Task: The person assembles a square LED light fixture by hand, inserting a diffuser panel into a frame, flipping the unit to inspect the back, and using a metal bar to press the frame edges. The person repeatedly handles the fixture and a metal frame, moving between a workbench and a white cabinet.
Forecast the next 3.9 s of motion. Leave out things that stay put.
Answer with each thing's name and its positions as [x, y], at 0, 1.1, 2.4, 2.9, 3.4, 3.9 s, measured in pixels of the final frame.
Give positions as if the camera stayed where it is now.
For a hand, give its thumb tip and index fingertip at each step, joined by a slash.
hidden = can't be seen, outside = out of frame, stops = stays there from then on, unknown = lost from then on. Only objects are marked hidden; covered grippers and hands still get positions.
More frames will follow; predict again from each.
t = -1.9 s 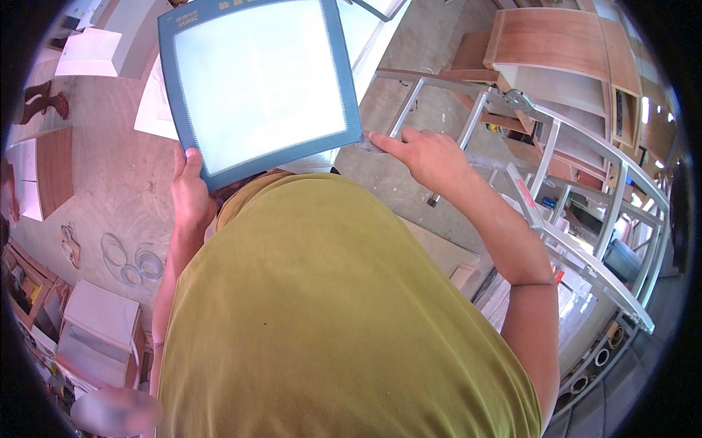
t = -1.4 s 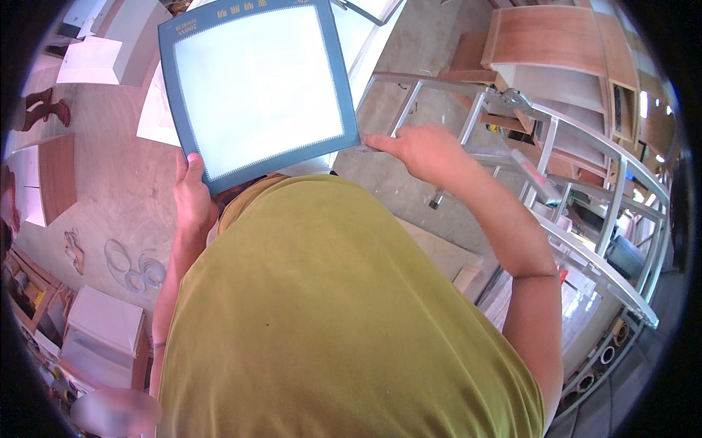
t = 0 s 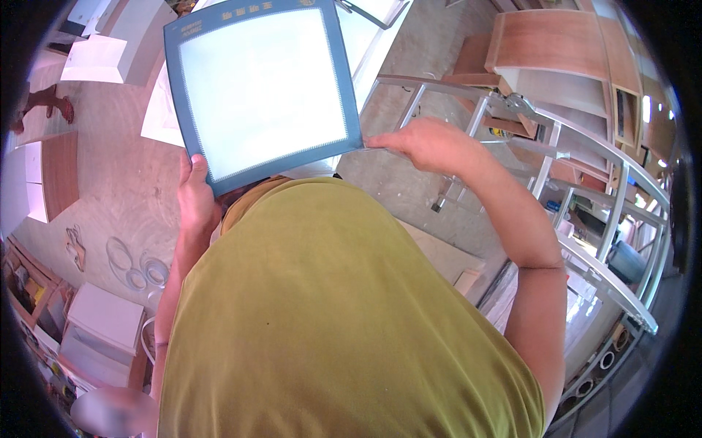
metal try square: [378, 149] [489, 142] [485, 169] [479, 164] [476, 128] [392, 132]
left hand: [194, 155]/[199, 139] [196, 152]/[202, 139] [198, 155]/[204, 139] [197, 152]/[198, 136] [206, 152]/[212, 140] [205, 155]/[216, 144]
right hand: [415, 147]/[374, 143] [413, 149]/[371, 143] [403, 156]/[376, 151] [403, 157]/[377, 149] [413, 144]/[386, 140] [411, 139]/[393, 124]

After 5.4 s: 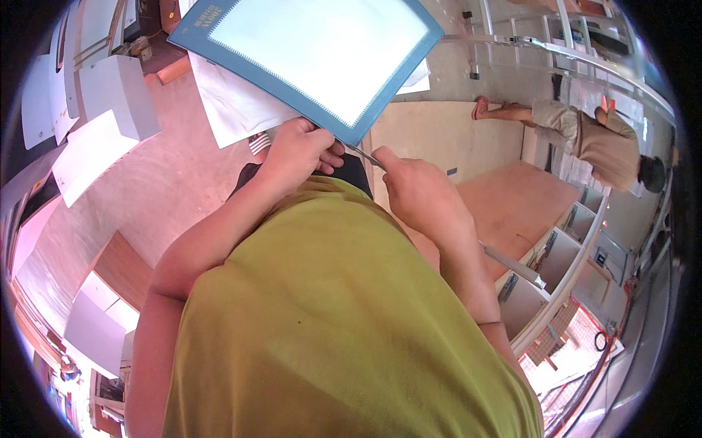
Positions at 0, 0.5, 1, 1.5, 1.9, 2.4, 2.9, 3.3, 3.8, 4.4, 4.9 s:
square gray LED floodlight: [313, 46] [314, 44] [314, 42] [316, 39] [314, 38] [313, 36] [314, 27] stops
metal try square: [488, 251] [496, 271] [465, 254] [454, 247] [461, 250] [482, 256] [482, 249] [488, 262] [444, 233] [493, 245] [478, 244]
left hand: [329, 134]/[338, 139] [332, 133]/[341, 143] [332, 134]/[344, 139] [332, 135]/[344, 137] [330, 134]/[340, 138] [305, 115]/[309, 111] [311, 111]/[316, 104] [307, 110]/[312, 104] [307, 113]/[315, 100] [308, 111]/[311, 100] [275, 92]/[271, 79]
right hand: [393, 181]/[387, 167] [387, 180]/[384, 170] [384, 186]/[382, 176] [381, 188]/[378, 174] [382, 184]/[374, 165] [381, 170]/[369, 149] [373, 166]/[370, 155] [367, 161]/[366, 153] [361, 167]/[363, 162] [382, 168]/[369, 141] [346, 146]/[345, 133]

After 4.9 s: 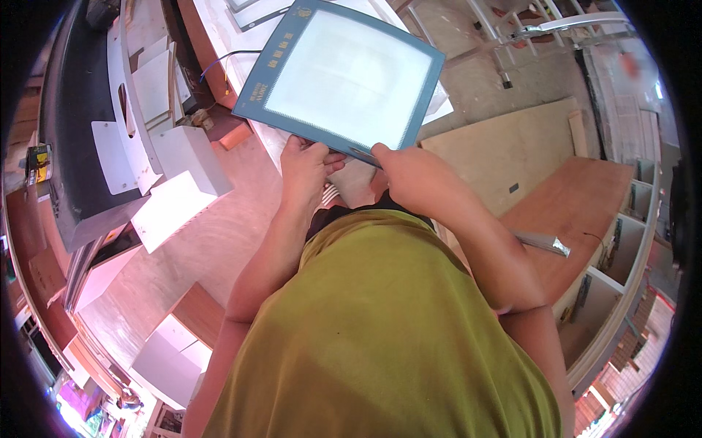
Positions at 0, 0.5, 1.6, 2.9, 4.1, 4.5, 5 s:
square gray LED floodlight: [343, 79] [344, 78] [341, 77] [343, 74] [332, 83] [312, 96] [313, 97]
metal try square: [524, 237] [520, 228] [528, 213] [474, 207] [436, 21] [414, 18] [389, 12]
left hand: [326, 142]/[321, 132] [328, 142]/[324, 127] [303, 133]/[299, 128] [301, 131]/[296, 114] [249, 92]/[246, 81] [231, 102]/[221, 91] [382, 174]/[353, 126]
right hand: [392, 175]/[389, 165] [378, 172]/[377, 162] [380, 169]/[375, 150] [349, 162]/[349, 157] [449, 33]/[435, 22] [418, 25]/[415, 26] [395, 16]/[391, 18]

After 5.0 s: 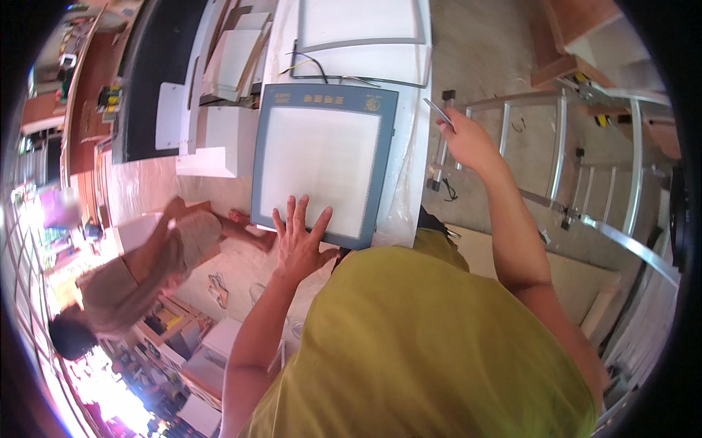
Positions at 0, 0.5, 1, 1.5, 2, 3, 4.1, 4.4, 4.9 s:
square gray LED floodlight: [321, 164] [322, 161] [298, 165] [263, 142] [325, 168] [339, 160] [345, 156] [344, 156] [345, 162]
metal try square: [443, 116] [426, 101] [401, 78] [430, 105] [461, 126] [410, 42] [435, 97] [434, 93] [435, 103]
left hand: [335, 253]/[330, 209] [348, 244]/[361, 210] [318, 242]/[315, 219] [135, 194]/[160, 162] [211, 173]/[232, 153] [236, 154]/[250, 143] [291, 188]/[285, 181] [297, 189]/[288, 183] [290, 191]/[282, 183]
right hand: [444, 125]/[444, 122] [421, 114]/[420, 95] [397, 92]/[388, 73] [375, 39]/[380, 42] [400, 63]/[407, 68] [390, 55]/[394, 61] [387, 57]/[393, 63] [384, 61]/[395, 69] [374, 71]/[383, 72]

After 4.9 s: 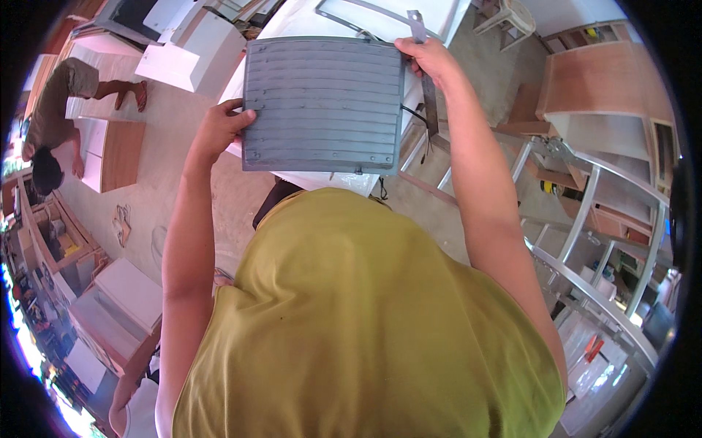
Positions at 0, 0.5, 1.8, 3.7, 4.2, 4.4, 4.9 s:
square gray LED floodlight: [322, 106] [322, 106] [322, 102] [328, 66] [323, 52] [323, 51] [338, 60]
metal try square: [429, 93] [429, 97] [435, 94] [448, 97] [468, 100] [480, 100] [505, 71]
left hand: [257, 111]/[246, 105] [251, 117]/[243, 103] [242, 121]/[242, 103] [264, 101]/[236, 32] [235, 123]/[212, 52] [233, 122]/[210, 61] [251, 122]/[231, 72]
right hand: [393, 42]/[396, 48] [389, 49]/[391, 45] [386, 44]/[396, 36] [434, 78]/[430, 57] [457, 80]/[460, 51] [467, 83]/[473, 47] [458, 77]/[474, 41]

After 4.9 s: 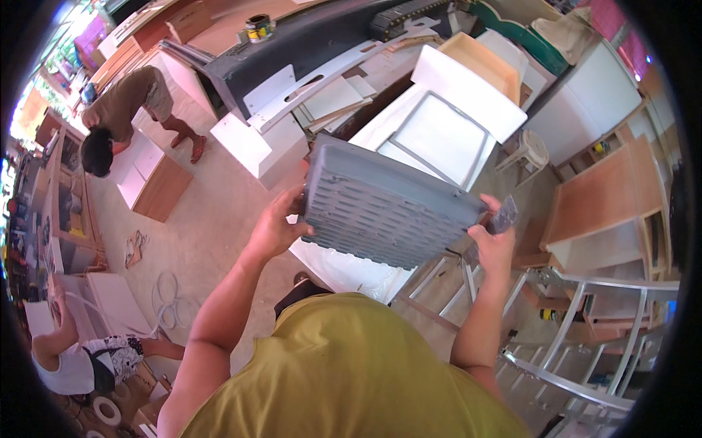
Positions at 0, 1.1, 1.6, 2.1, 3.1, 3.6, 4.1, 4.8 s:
square gray LED floodlight: [386, 205] [371, 207] [370, 207] [376, 205] [379, 202] [379, 195] stops
metal try square: [499, 221] [486, 211] [483, 213] [484, 204] [500, 288] [488, 304] [483, 303] [474, 295]
left hand: [311, 231]/[307, 187] [303, 226]/[295, 187] [298, 225]/[292, 187] [275, 150]/[287, 145] [323, 129]/[322, 133] [333, 121]/[326, 124] stops
right hand: [464, 228]/[482, 198] [455, 210]/[467, 189] [464, 208]/[464, 201] [462, 202]/[462, 197] [510, 260]/[500, 254] [493, 277]/[487, 274] [483, 280]/[477, 279] [466, 277]/[462, 275]

